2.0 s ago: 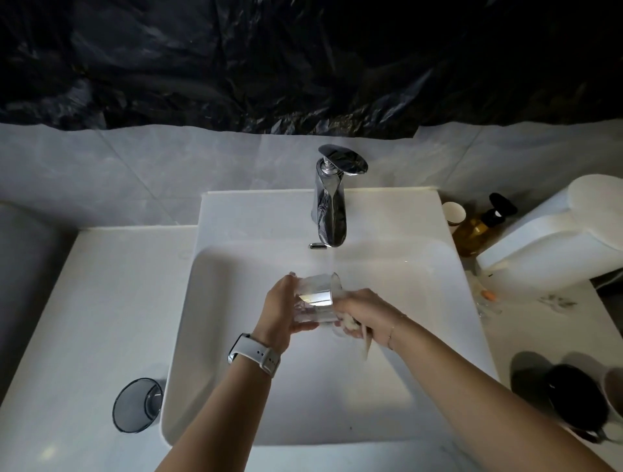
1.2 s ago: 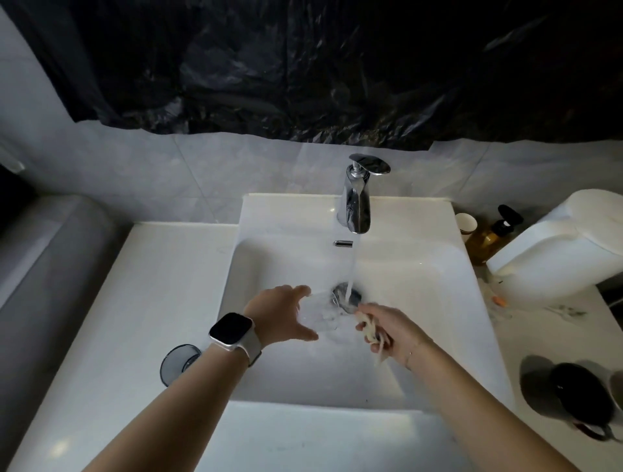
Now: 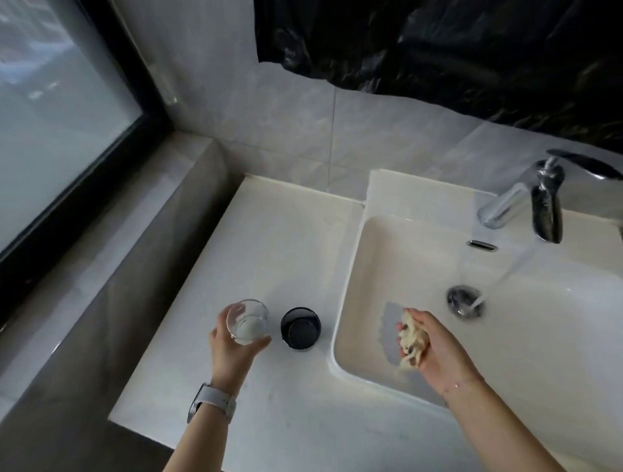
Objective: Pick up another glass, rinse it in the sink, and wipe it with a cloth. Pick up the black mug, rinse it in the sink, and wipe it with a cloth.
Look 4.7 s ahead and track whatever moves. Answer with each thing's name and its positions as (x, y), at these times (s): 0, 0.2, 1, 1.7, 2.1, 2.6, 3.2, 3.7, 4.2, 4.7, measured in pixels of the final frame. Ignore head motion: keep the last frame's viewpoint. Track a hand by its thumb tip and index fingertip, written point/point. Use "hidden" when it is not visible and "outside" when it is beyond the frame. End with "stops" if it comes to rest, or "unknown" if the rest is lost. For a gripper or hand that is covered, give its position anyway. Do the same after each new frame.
clear drinking glass: (247, 323) (256, 322) (261, 319) stops
black mug: outside outside outside outside outside outside outside (509, 299) (512, 277) (493, 278)
cream patterned cloth: (412, 340) (415, 333) (530, 383) outside outside outside outside (563, 347) (579, 319) (606, 309)
left hand: (272, 341)/(243, 306) (281, 341)/(255, 307) (424, 343)/(433, 313) outside outside outside outside (470, 283)/(479, 282) (488, 270)/(526, 284) (487, 265)/(507, 278)
right hand: (405, 312)/(401, 315) (409, 306)/(405, 309) (520, 352)/(520, 340) outside outside outside outside (542, 322)/(539, 329) (551, 309)/(548, 312) (609, 311)/(585, 285)

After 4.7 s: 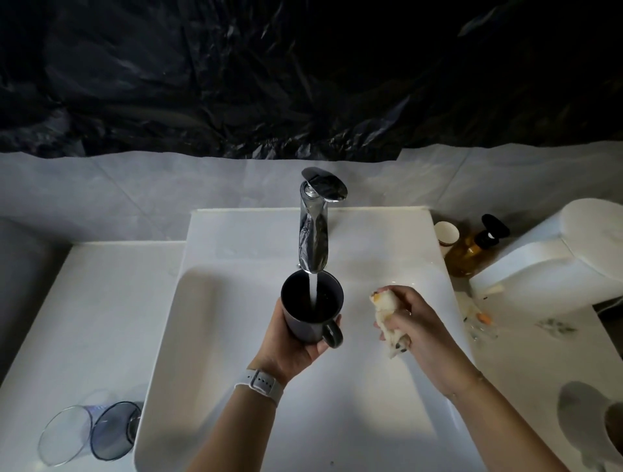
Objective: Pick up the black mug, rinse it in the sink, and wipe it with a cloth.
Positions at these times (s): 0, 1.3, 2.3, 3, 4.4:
black mug: (311, 305) (294, 315) (308, 316) (300, 320) (297, 329)
cream patterned cloth: (389, 320) (397, 337) (329, 319) (322, 324) (308, 319)
left hand: (304, 292)/(330, 297) (290, 284)/(279, 279) (296, 287)/(315, 302) (293, 299)/(309, 311) (286, 307)/(311, 311)
right hand: (388, 323)/(374, 297) (388, 327)/(394, 311) (324, 325)/(302, 311) (326, 331)/(312, 309) (300, 330)/(309, 331)

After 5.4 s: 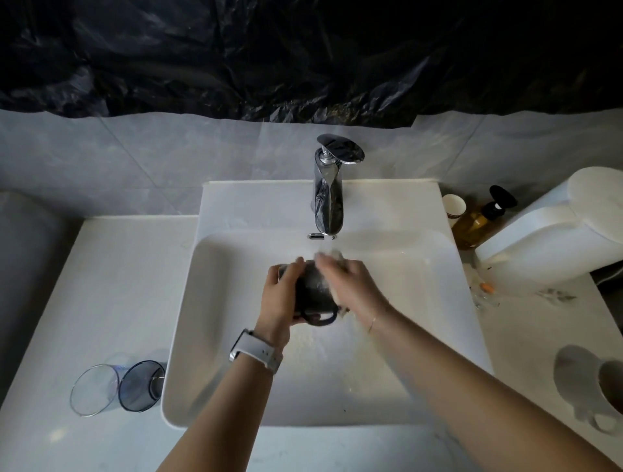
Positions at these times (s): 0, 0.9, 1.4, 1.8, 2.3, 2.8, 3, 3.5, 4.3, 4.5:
black mug: (313, 290) (311, 286) (322, 285) (308, 285) (331, 275) (329, 275) (316, 278) (325, 271) (320, 279) (325, 280)
cream patterned cloth: (337, 268) (331, 276) (343, 264) (333, 277) (381, 292) (362, 265) (349, 266) (369, 256) (345, 290) (371, 286)
left hand: (306, 257)/(309, 269) (301, 266)/(321, 278) (297, 255)/(308, 267) (295, 262)/(299, 264) (322, 265)/(350, 281) (297, 302)/(291, 250) (338, 310)/(306, 256) (342, 300)/(315, 254) (336, 308)/(319, 257) (326, 308)/(317, 255)
right hand: (315, 255)/(320, 278) (313, 284)/(334, 295) (323, 254)/(330, 268) (319, 243)/(320, 268) (369, 266)/(368, 278) (358, 270)/(367, 277) (342, 272)/(353, 276) (362, 253)/(356, 240) (335, 288)/(335, 291) (371, 277)/(354, 274)

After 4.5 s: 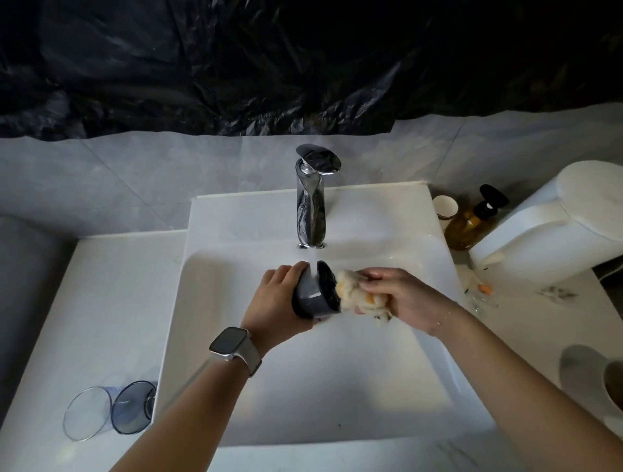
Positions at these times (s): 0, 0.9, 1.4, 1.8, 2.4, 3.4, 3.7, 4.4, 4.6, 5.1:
black mug: (315, 290) (281, 299) (267, 298) (305, 298) (314, 300) (297, 290) (293, 288) (304, 306) (302, 296) (301, 289)
cream patterned cloth: (360, 295) (359, 313) (322, 293) (338, 278) (347, 266) (319, 294) (314, 290) (325, 286) (320, 275) (330, 292)
left hand: (318, 319)/(307, 265) (278, 331)/(268, 274) (271, 330)/(252, 279) (315, 331)/(291, 280) (328, 333)/(300, 284) (306, 320)/(290, 264) (297, 319)/(281, 265) (287, 276)/(307, 284) (285, 268)/(310, 282) (285, 259)/(310, 268)
right hand: (360, 286)/(343, 284) (351, 265)/(344, 289) (316, 255)/(314, 275) (347, 238)/(333, 244) (354, 235)/(355, 252) (313, 266)/(312, 278) (313, 279)/(307, 283) (326, 301)/(333, 305) (321, 280)/(333, 289) (320, 299)/(314, 303)

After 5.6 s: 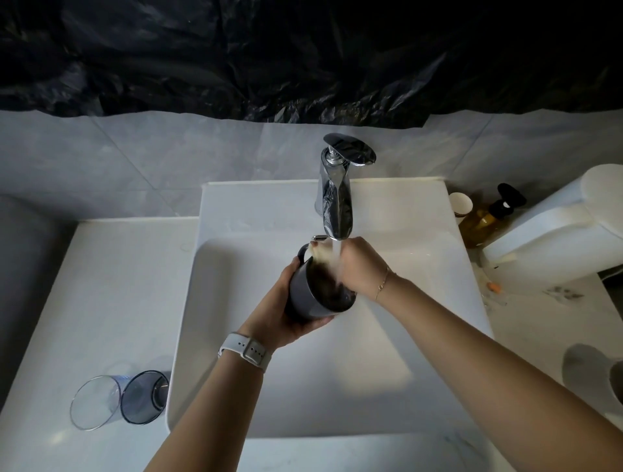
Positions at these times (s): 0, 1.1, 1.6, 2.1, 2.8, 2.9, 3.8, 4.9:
black mug: (318, 290) (317, 293) (322, 297) (333, 282) (328, 281) (328, 280) (326, 294) (308, 294)
cream patterned cloth: (322, 257) (346, 281) (346, 288) (402, 278) (368, 298) (368, 300) (364, 272) (344, 295)
left hand: (305, 259)/(322, 270) (311, 265)/(328, 277) (306, 268)/(347, 277) (342, 258)/(342, 262) (283, 281)/(316, 300) (288, 282)/(327, 298) (300, 275)/(317, 278) (286, 273)/(299, 284)
right hand: (324, 258)/(314, 254) (346, 292)/(344, 305) (351, 298)/(351, 299) (391, 268)/(390, 265) (355, 292)/(362, 297) (355, 295)/(360, 299) (355, 272)/(348, 263) (330, 294)/(338, 297)

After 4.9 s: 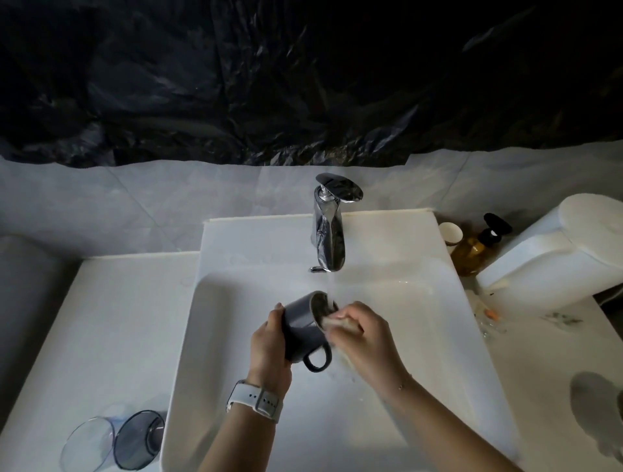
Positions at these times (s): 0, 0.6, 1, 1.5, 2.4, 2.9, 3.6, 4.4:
black mug: (306, 326) (320, 320) (296, 318) (317, 312) (323, 313) (324, 311) (329, 321) (335, 330)
cream patterned cloth: (340, 326) (355, 300) (355, 311) (345, 295) (359, 346) (365, 317) (383, 292) (346, 299)
left hand: (284, 305)/(297, 316) (288, 305)/(303, 312) (266, 303)/(280, 306) (287, 297)/(303, 304) (309, 321)/(329, 307) (307, 336)/(325, 351) (315, 300)/(332, 308) (324, 302)/(340, 308)
right hand: (326, 325)/(334, 328) (342, 294)/(347, 296) (358, 281)/(348, 280) (345, 285)/(340, 274) (357, 317)/(353, 324) (346, 308)/(355, 314) (385, 259)/(378, 257) (343, 298)/(355, 312)

